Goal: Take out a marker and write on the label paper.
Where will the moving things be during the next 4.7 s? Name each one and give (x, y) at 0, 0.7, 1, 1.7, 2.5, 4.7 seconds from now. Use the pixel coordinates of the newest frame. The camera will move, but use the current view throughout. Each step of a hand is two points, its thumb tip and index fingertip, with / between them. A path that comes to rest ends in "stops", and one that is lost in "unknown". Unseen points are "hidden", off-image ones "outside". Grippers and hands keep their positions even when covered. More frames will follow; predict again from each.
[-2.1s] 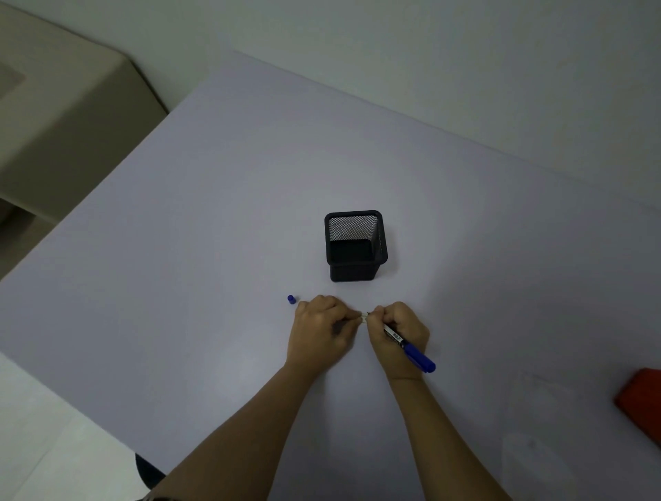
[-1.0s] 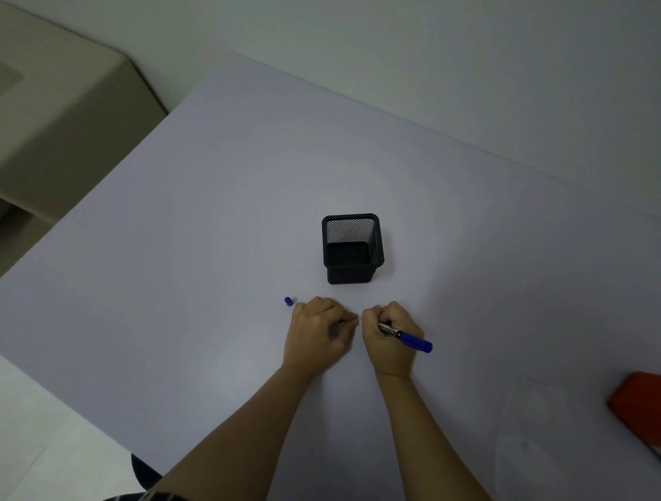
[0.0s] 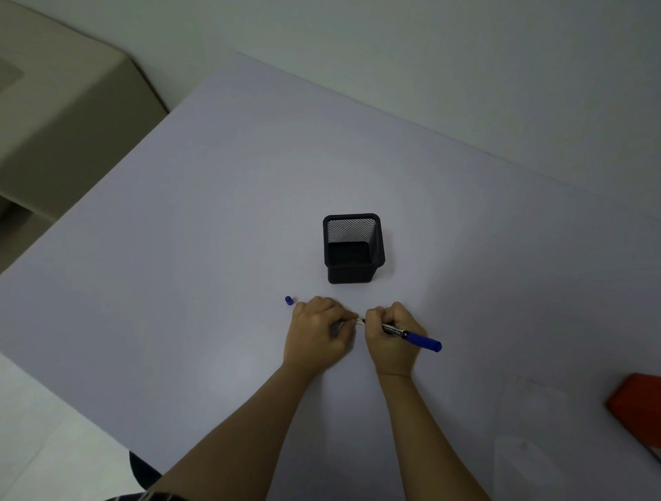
blue marker: (403, 334) (402, 333) (403, 333) (408, 332) (405, 332) (419, 332)
right hand: (380, 304)/(379, 325) (378, 304)/(381, 325) (379, 304)/(382, 325) (384, 303)/(389, 324) (381, 303)/(385, 325) (400, 305)/(396, 320)

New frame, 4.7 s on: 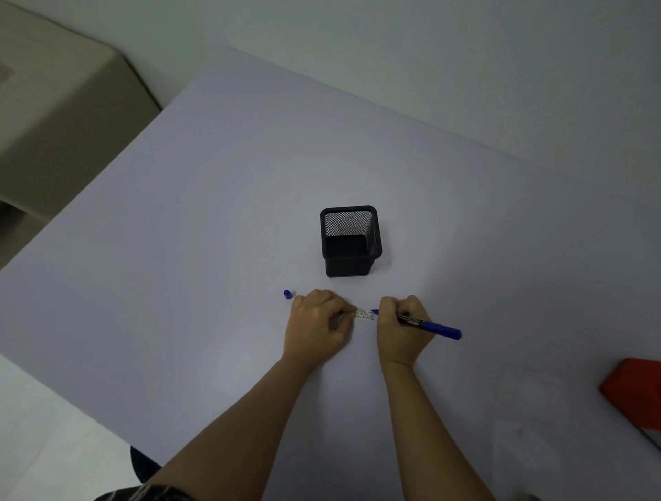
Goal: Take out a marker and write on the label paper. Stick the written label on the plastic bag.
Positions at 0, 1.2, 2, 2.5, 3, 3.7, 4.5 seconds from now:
blue marker: (417, 323) (480, 445) (467, 426) (436, 392) (385, 213) (358, 231) (358, 231)
small blue marker cap: (287, 294) hidden (377, 394) (350, 376) (343, 238) hidden hidden
left hand: (352, 312)/(353, 312) (302, 318)/(314, 310) (361, 372)/(372, 402) (330, 345)/(342, 399) (309, 230)/(306, 222) (300, 238)/(301, 225) (355, 319)/(357, 319)
right hand: (398, 297)/(394, 312) (451, 389)/(451, 440) (414, 372)/(416, 424) (431, 358)/(407, 368) (394, 187)/(411, 175) (393, 216)/(414, 198) (380, 326)/(380, 325)

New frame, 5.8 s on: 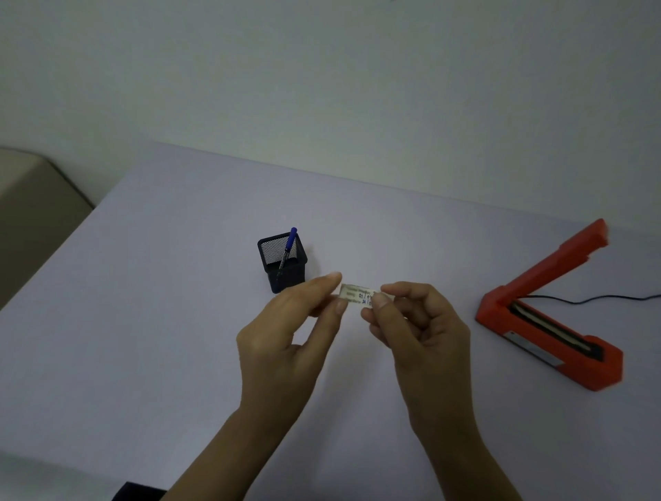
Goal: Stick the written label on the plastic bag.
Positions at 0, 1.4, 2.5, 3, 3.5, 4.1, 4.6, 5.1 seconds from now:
small printed label sticker: (358, 295) (371, 318) (297, 305) (262, 327) (372, 323) (447, 351) (441, 351) (441, 350)
white label backing strip: hidden hidden (345, 308) (305, 329) stops
left hand: (344, 304)/(341, 278) (339, 308)/(346, 302) (274, 307)/(280, 306) (242, 332)/(248, 325) (354, 321)/(360, 318) (433, 348)/(435, 346) (431, 344)/(430, 343) (430, 347)/(427, 346)
right hand: (378, 298)/(378, 293) (376, 313)/(373, 297) (359, 307)/(359, 303) (316, 323)/(317, 325) (405, 322)/(397, 322) (457, 348)/(457, 340) (449, 348)/(449, 347) (451, 349)/(450, 342)

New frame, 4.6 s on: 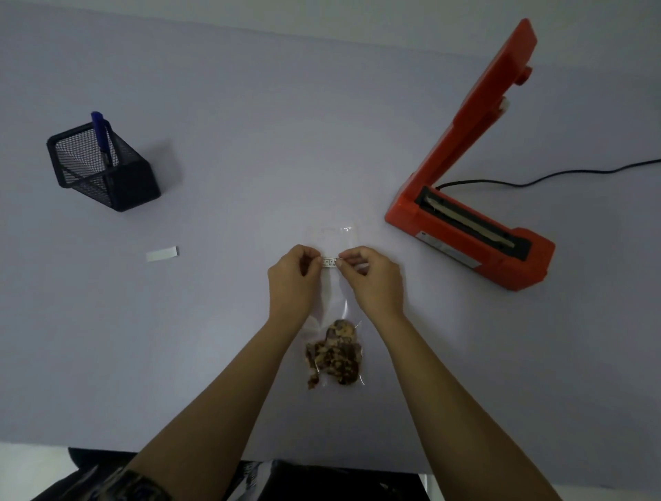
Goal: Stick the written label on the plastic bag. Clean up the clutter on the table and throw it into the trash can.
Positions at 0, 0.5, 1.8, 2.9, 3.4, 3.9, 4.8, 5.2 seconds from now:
small printed label sticker: (329, 262) (332, 261) (334, 265) (327, 263) (294, 136) (295, 72) (300, 58) (300, 58)
clear plastic bag with dried food: (335, 318) (335, 318) (335, 318) (323, 315) (292, 190) (292, 117) (294, 106) (294, 106)
left hand: (317, 256)/(318, 255) (318, 259)/(316, 257) (323, 277)/(321, 261) (303, 269)/(300, 270) (261, 140)/(264, 140) (267, 72)/(268, 78) (178, 37)/(169, 26) (125, 155)/(35, 130)
right hand: (339, 259)/(340, 257) (342, 259)/(345, 250) (350, 280)/(342, 257) (322, 350)/(345, 320) (289, 214)/(311, 189) (292, 127)/(311, 115) (242, 150)/(249, 136) (212, 195)/(226, 165)

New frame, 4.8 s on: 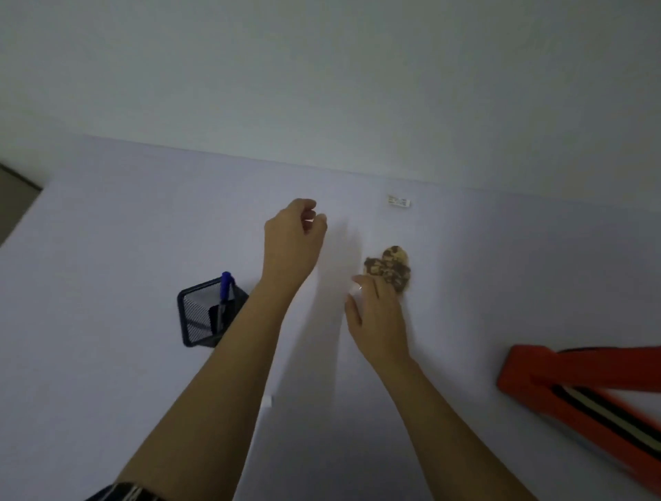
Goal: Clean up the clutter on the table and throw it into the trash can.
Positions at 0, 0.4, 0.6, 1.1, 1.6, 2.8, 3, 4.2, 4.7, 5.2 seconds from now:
white label backing strip: (266, 402) (266, 402) (266, 402) (266, 402) (266, 402) (268, 397) (267, 394) outside outside hidden
black mesh pen holder: (209, 312) (209, 312) (221, 302) (326, 224) (355, 174) (350, 170) stops
left hand: (312, 214)/(301, 200) (247, 321)/(170, 290) (252, 316)/(180, 290) (349, 233)/(310, 196) (378, 178)/(332, 142) (256, 406)/(264, 393) (255, 399)/(261, 385) outside outside outside
right hand: (345, 299)/(351, 282) (310, 341)/(323, 304) (312, 343)/(327, 306) (342, 328)/(364, 295) (343, 325)/(366, 293) (342, 328)/(364, 297) (341, 328)/(363, 297) outside outside/(195, 492) outside/(189, 500)

